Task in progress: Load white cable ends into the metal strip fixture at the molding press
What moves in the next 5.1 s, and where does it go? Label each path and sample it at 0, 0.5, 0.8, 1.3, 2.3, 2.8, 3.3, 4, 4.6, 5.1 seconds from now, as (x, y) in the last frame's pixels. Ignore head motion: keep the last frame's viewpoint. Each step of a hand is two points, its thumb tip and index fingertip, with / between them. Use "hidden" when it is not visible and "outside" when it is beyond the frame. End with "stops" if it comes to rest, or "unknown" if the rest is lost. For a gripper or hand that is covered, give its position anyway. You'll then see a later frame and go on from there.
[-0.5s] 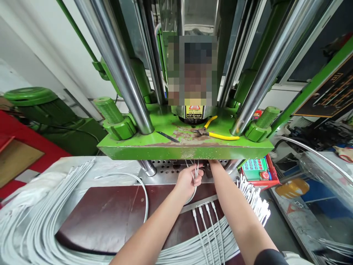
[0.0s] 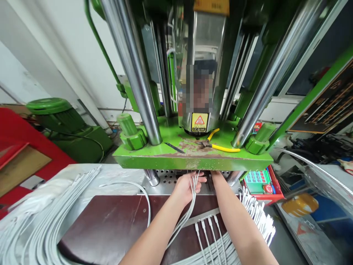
metal strip fixture: hidden (193, 188) (207, 240) (219, 259) outside outside (238, 236) (199, 193) (188, 196) (190, 197)
bunch of white cables: (192, 199) (215, 248) outside outside outside outside outside hidden (129, 220) (143, 221)
white plastic runner scrap: hidden (200, 198) (216, 255) outside outside outside hidden hidden hidden hidden
left hand: (197, 173)/(204, 174) (216, 226)/(226, 233) (184, 229)/(196, 231) (203, 238)/(211, 237) (224, 250)/(229, 262) (235, 244)/(237, 248) (245, 261)/(247, 252) outside (128, 186)/(127, 200) (190, 234)/(188, 222)

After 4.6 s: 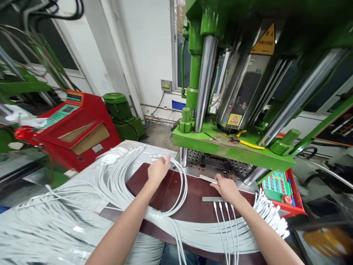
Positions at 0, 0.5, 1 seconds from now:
metal strip fixture: (215, 199) (217, 199) (223, 188)
bunch of white cables: (228, 230) (237, 235) (255, 229)
bunch of white cables: (180, 173) (194, 171) (194, 171)
left hand: (172, 158)/(168, 168) (210, 206)/(209, 198) (216, 186)/(217, 181)
right hand: (212, 183)/(216, 181) (226, 188)/(225, 185) (234, 197)/(229, 190)

